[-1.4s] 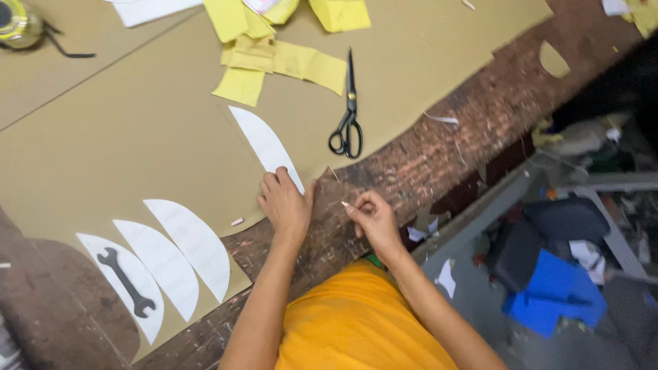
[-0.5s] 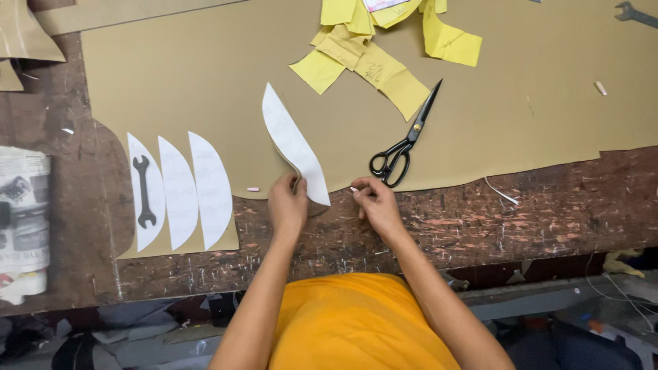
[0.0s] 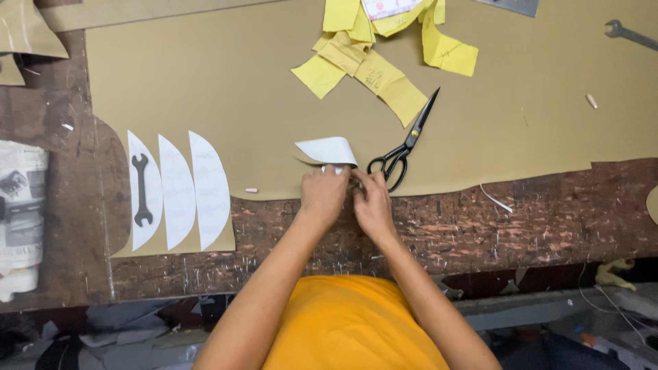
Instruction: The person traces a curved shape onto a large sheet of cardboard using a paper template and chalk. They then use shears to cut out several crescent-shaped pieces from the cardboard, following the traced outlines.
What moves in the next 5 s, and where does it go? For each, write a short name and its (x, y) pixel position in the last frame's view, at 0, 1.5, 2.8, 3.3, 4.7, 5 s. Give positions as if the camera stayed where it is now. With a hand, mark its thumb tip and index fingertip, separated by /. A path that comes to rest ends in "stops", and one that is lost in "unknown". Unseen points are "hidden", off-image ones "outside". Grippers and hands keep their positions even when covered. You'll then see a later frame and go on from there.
curved cut piece, white on one side and tan on the other: (331, 151) (328, 157) (252, 50) stops
pale chalk stick: hidden hidden (285, 110) (287, 105) (271, 99) (278, 104)
left hand: (337, 189)/(341, 176) (298, 159)/(305, 142) (290, 127)/(270, 69) (286, 132)/(269, 71) stops
right hand: (357, 188)/(355, 170) (367, 150)/(366, 143) (287, 112)/(286, 104) (292, 106)/(294, 103) (276, 105)/(276, 102) (286, 115)/(285, 113)

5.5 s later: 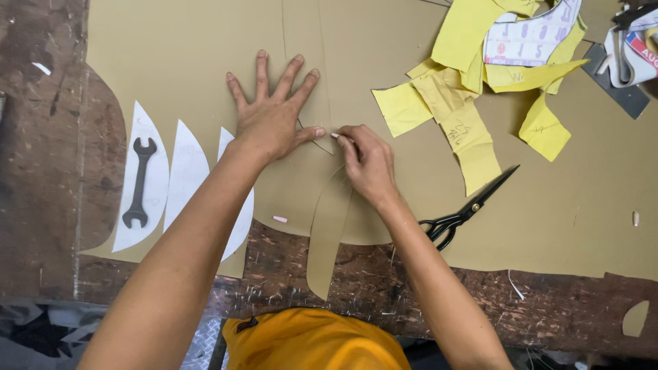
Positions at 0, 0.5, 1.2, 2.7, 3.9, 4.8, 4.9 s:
curved cut piece, white on one side and tan on the other: (304, 43) (304, 43) (304, 43) (310, 92) hidden (59, 76) (75, 82)
pale chalk stick: (336, 136) (334, 139) (361, 140) hidden hidden hidden hidden
left hand: (324, 143)/(316, 72) (320, 150)/(329, 79) (320, 147)/(327, 76) outside (344, 137)/(340, 115) (39, 178)/(48, 175) (36, 188)/(35, 186)
right hand: (343, 138)/(341, 133) (339, 139)/(338, 134) (369, 143)/(369, 139) (326, 149)/(331, 130) (377, 59)/(375, 64) outside (160, 3)/outside

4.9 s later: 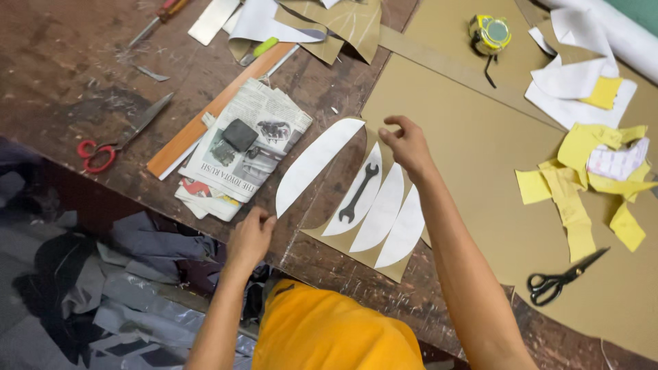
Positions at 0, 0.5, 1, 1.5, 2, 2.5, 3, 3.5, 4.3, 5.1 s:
curved cut piece, white on one side and tan on the other: (314, 162) (312, 146) (301, 153) (301, 161) (311, 161) (329, 158) (342, 165) stops
large black shears: (571, 274) (571, 274) (571, 274) (571, 274) (571, 274) (563, 254) (514, 261) (459, 309) (356, 265) (373, 291)
dark double open-ended wrench: (359, 193) (359, 193) (359, 193) (359, 193) (359, 193) (359, 193) (369, 199) (362, 216) (416, 198) (416, 198)
white crescent paper template: (361, 195) (361, 195) (361, 195) (361, 195) (361, 195) (361, 195) (361, 195) (361, 195) (379, 206) (395, 211)
left hand: (274, 217)/(268, 216) (313, 187)/(323, 169) (295, 185)/(304, 170) (285, 213)/(294, 200) (299, 223)/(308, 211) (316, 192)/(332, 184) (365, 197)/(383, 199) (366, 204)/(363, 207) (381, 168)/(392, 161) (392, 183)/(416, 183)
right hand: (382, 133)/(386, 125) (460, 236)/(461, 232) (475, 251)/(478, 246) (524, 272)/(550, 263) (531, 296)/(544, 298) (532, 255)/(539, 270) (499, 314)/(486, 307) (426, 361)/(408, 337) (324, 305)/(312, 289) (339, 343)/(324, 323)

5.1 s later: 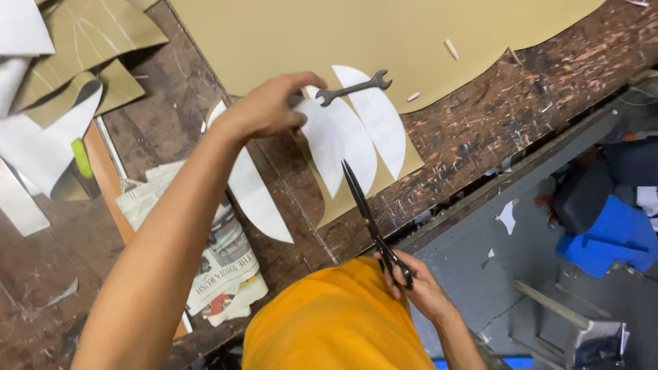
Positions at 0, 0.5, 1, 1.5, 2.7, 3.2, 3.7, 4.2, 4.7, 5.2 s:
large black shears: (372, 226) (361, 219) (352, 222) (347, 212) (343, 206) (340, 199) (334, 191) (329, 185) (328, 188) (324, 183)
white crescent paper template: (323, 144) (289, 133) (288, 131) (291, 128) (289, 129) (288, 132) (285, 134) (283, 139) (282, 141) (283, 145)
left hand: (299, 117)/(320, 87) (306, 181)/(298, 163) (318, 178)/(298, 157) (321, 181)/(302, 158) (321, 185)/(304, 161) (321, 186)/(304, 160) (320, 188)/(304, 163) (319, 190)/(303, 164) stops
right hand: (395, 269)/(377, 258) (385, 257)/(367, 248) (372, 259)/(356, 253) (363, 255)/(349, 246) (357, 248)/(349, 236) (354, 241)/(347, 228) (348, 234)/(342, 222) (346, 226)/(338, 216) (345, 226)/(338, 217) (339, 221)/(335, 209)

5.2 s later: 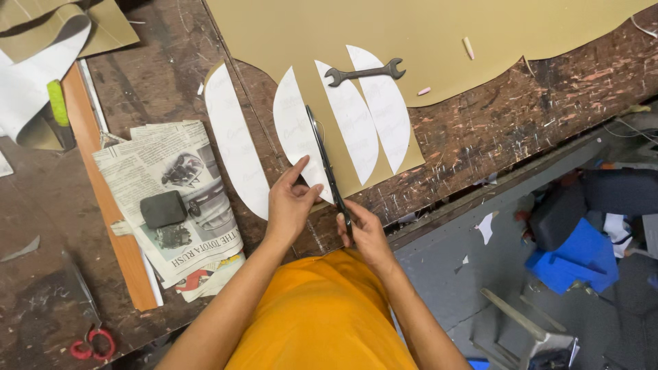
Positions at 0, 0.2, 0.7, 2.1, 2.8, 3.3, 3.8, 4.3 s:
large black shears: (330, 177) (335, 176) (443, 147) (451, 111) stops
white crescent paper template: (296, 134) (296, 134) (287, 227) (315, 138) (312, 133) (310, 131) (309, 129) (309, 135)
left hand: (320, 188)/(305, 157) (320, 187)/(305, 160) (257, 237)/(284, 201) (292, 124)/(285, 100) (309, 146)/(287, 101) stops
right hand: (339, 216)/(334, 203) (342, 215)/(335, 204) (433, 179)/(445, 167) (331, 187)/(344, 170) (327, 194)/(338, 161) (325, 194)/(337, 160) (323, 193)/(337, 159) (369, 108)/(377, 83)

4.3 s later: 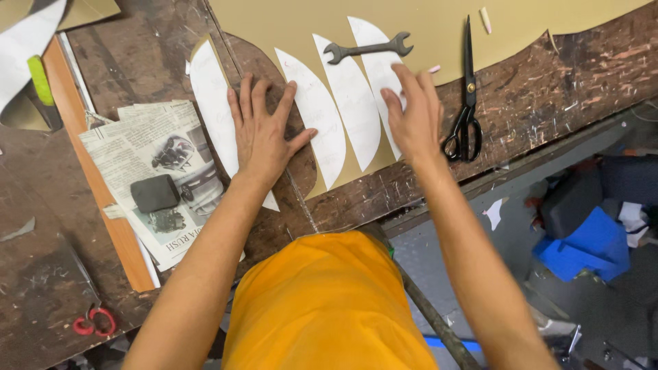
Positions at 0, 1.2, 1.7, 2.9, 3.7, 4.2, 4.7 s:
large black shears: (470, 95) (470, 95) (470, 95) (357, 248) (352, 240) stops
dark double open-ended wrench: (368, 49) (312, 114) (319, 110) stops
left hand: (314, 133)/(292, 83) (311, 152)/(286, 90) (316, 154)/(288, 91) (313, 176)/(313, 150) (307, 202)/(315, 190) stops
right hand: (384, 92)/(394, 65) (314, 128)/(318, 114) (462, 140)/(484, 123) (373, 289)/(359, 276) (365, 283)/(353, 265) stops

